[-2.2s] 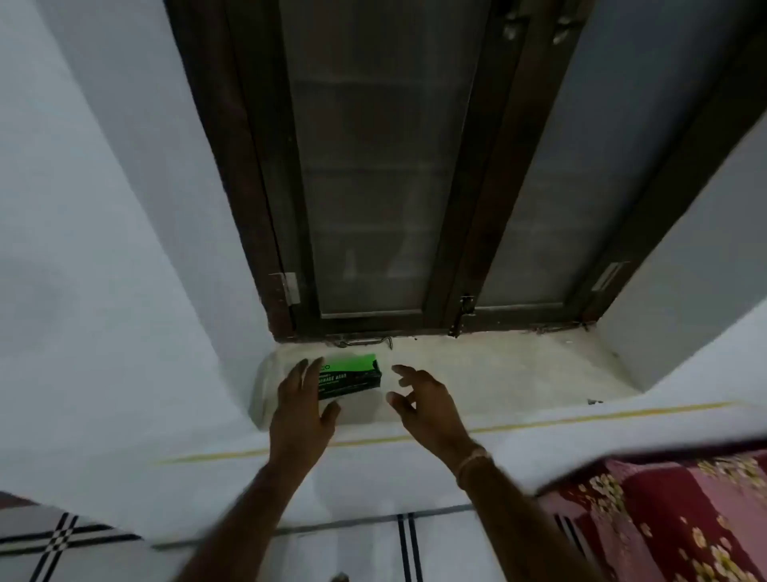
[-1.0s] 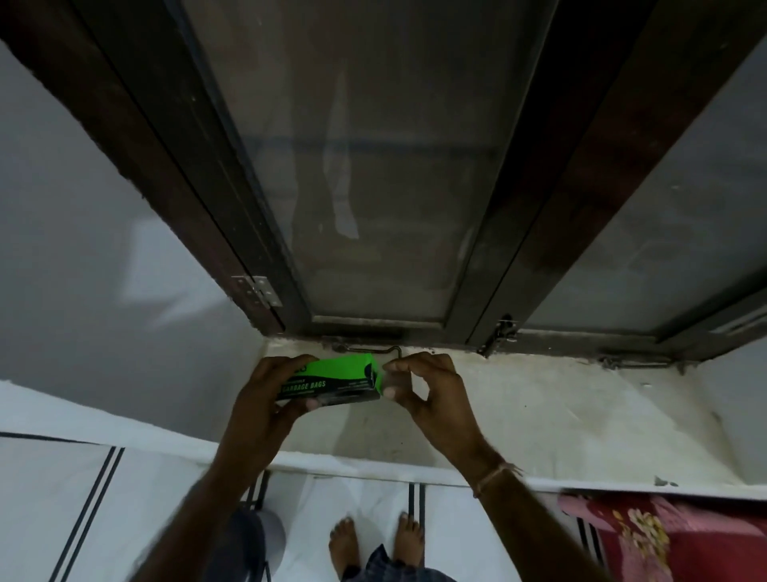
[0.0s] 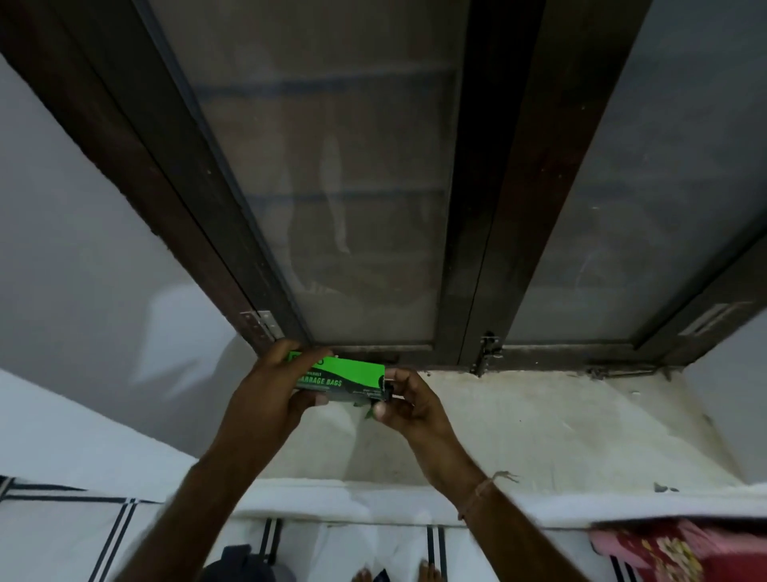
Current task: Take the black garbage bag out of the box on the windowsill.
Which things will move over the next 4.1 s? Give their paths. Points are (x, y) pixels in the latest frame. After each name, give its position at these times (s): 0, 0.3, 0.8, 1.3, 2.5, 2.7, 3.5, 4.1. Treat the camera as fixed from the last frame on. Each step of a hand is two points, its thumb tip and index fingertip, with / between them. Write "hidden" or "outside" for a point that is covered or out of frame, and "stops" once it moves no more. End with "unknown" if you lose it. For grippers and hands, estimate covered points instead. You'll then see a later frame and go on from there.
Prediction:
green and black garbage bag box: (337, 377) (331, 393) (329, 413) (322, 416) stops
roll of black garbage bags: hidden (382, 394) (417, 397) (364, 412) (326, 495) (307, 498) (307, 508) (327, 502)
black garbage bag: hidden hidden hidden hidden (354, 480) (342, 477) (345, 498) (367, 490)
left hand: (325, 401)/(330, 353) (316, 408)/(320, 368) (316, 436)/(315, 395) (361, 404)/(367, 392) (324, 432)/(347, 422) (293, 436)/(327, 429) (301, 452)/(340, 448) (324, 452)/(353, 440)
right hand: (374, 408)/(381, 378) (381, 407)/(379, 391) (446, 410)/(446, 406) (378, 420)/(380, 413) (340, 416)/(329, 423) (343, 415)/(333, 425) (361, 440)/(342, 446) (378, 429)/(356, 441)

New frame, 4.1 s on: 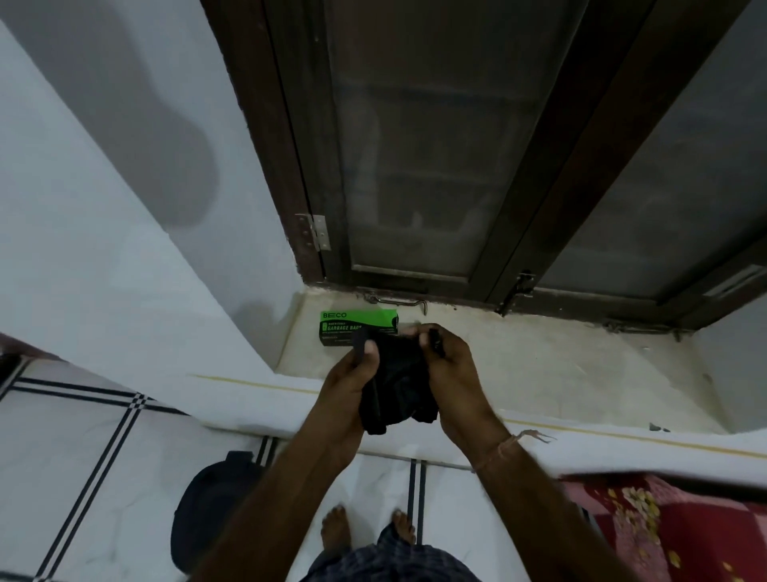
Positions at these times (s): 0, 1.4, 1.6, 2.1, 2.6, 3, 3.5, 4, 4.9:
roll of black garbage bags: (370, 388) (387, 405) (387, 407) (387, 406) (388, 404) (395, 402) (389, 405) (395, 405) (402, 413)
black garbage bag: (407, 382) (418, 392) (421, 402) (421, 393) (425, 397) (432, 388) (429, 394) (433, 395) (435, 404)
left hand: (374, 342)/(395, 342) (375, 353)/(401, 348) (374, 358)/(396, 355) (374, 357)/(395, 356) (372, 355)/(397, 354) (381, 356)/(397, 350) (378, 351)/(399, 348) (382, 352)/(403, 351) (388, 358)/(411, 362)
right hand: (422, 333)/(403, 339) (426, 340)/(402, 347) (406, 352)/(406, 366) (426, 346)/(407, 350) (414, 356)/(411, 368) (425, 346)/(414, 353) (418, 356)/(419, 365) (423, 352)/(407, 356) (412, 355)/(407, 365)

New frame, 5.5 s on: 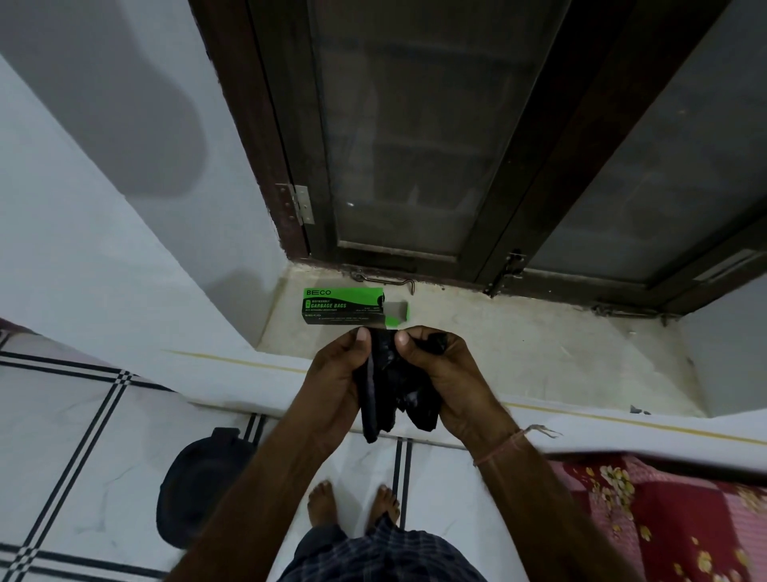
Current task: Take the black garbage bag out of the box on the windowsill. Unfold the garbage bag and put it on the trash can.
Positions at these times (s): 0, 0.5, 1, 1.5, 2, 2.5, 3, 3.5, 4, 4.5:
green and black garbage bag box: (343, 305) (343, 305) (343, 305) (343, 305) (343, 305) (343, 305) (345, 306) (367, 309) (368, 309) (370, 321)
roll of black garbage bags: (368, 390) (383, 391) (373, 389) (328, 364) (295, 348) (363, 339) (434, 319) (416, 307) hidden hidden
black garbage bag: (413, 386) (413, 388) (410, 394) (401, 405) (436, 410) (380, 422) (448, 379) (426, 363) (422, 372) (431, 379)
left hand: (364, 333)/(388, 334) (369, 344)/(376, 344) (362, 336)/(363, 332) (313, 312)/(312, 313) (288, 297)/(293, 300) (345, 307)/(345, 310) (337, 330)/(333, 286) (357, 328)/(354, 291) (361, 334)/(349, 296) (361, 345)/(352, 305)
right hand: (398, 337)/(389, 346) (397, 336)/(394, 343) (389, 343)/(395, 352) (391, 349)/(391, 358) (442, 325)/(419, 357) (369, 348)/(370, 329) (457, 327)/(448, 322) (420, 313)/(420, 309) (412, 318)/(413, 303) (425, 319)/(423, 307)

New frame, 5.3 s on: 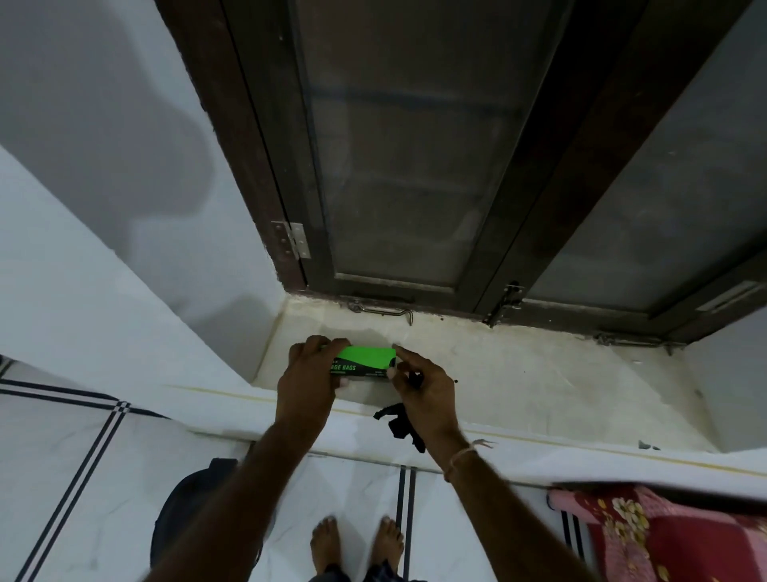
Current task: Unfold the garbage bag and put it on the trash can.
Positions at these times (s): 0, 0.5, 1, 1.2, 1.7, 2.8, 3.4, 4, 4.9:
black garbage bag: (403, 424) (398, 411) (340, 474) (255, 501) outside outside outside outside outside
left hand: (342, 383)/(346, 343) (344, 371)/(339, 325) (360, 459)/(347, 462) (245, 480)/(257, 485) outside outside outside outside outside
right hand: (391, 370)/(396, 346) (391, 363)/(395, 344) (363, 390)/(329, 398) (264, 456)/(262, 459) outside outside outside outside outside

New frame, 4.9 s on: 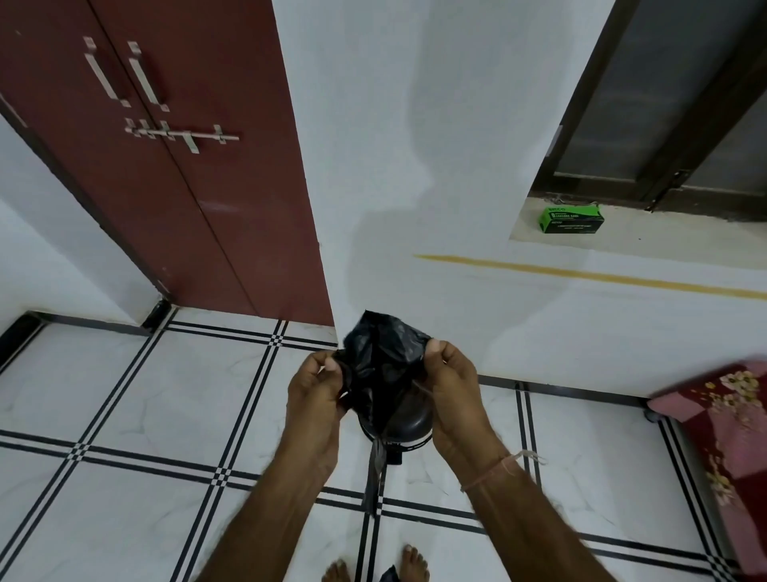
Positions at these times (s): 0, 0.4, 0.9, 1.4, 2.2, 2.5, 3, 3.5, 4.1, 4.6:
black garbage bag: (380, 370) (397, 397) (432, 397) (424, 399) (400, 378) (381, 404) (374, 392) (385, 264) (373, 389) (352, 409)
left hand: (336, 359)/(353, 360) (336, 345)/(337, 332) (423, 357)/(415, 372) (410, 347)/(423, 357) (335, 374)/(354, 366) (315, 365)/(344, 364) (287, 377)/(309, 384) (334, 237)/(338, 227) (300, 371)/(306, 358) (303, 392)/(307, 358)
right hand: (428, 340)/(408, 351) (441, 323)/(433, 344) (462, 303)/(470, 316) (427, 355)/(417, 368) (461, 369)/(452, 368) (422, 384)/(406, 394) (487, 341)/(476, 355) (461, 223)/(443, 233) (448, 352)/(452, 345) (401, 411)/(401, 407)

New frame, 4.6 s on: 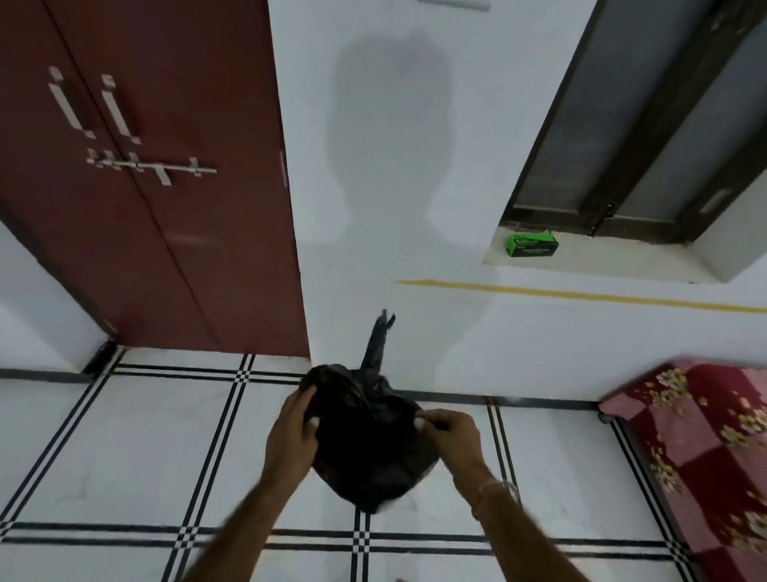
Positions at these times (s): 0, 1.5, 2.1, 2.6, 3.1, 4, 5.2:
black garbage bag: (366, 434) (400, 423) (377, 435) (378, 434) (381, 437) (385, 432) (380, 425)
left hand: (314, 422)/(314, 388) (385, 441)/(366, 411) (344, 439)/(334, 416) (339, 424)/(338, 418) (340, 423)/(343, 421) (341, 425)/(349, 417) (335, 434)/(338, 429)
right hand: (413, 430)/(413, 427) (423, 404)/(428, 391) (412, 418)/(412, 415) (416, 423)/(419, 431) (425, 420)/(424, 430) (423, 415)/(417, 412) (418, 421)/(413, 426)

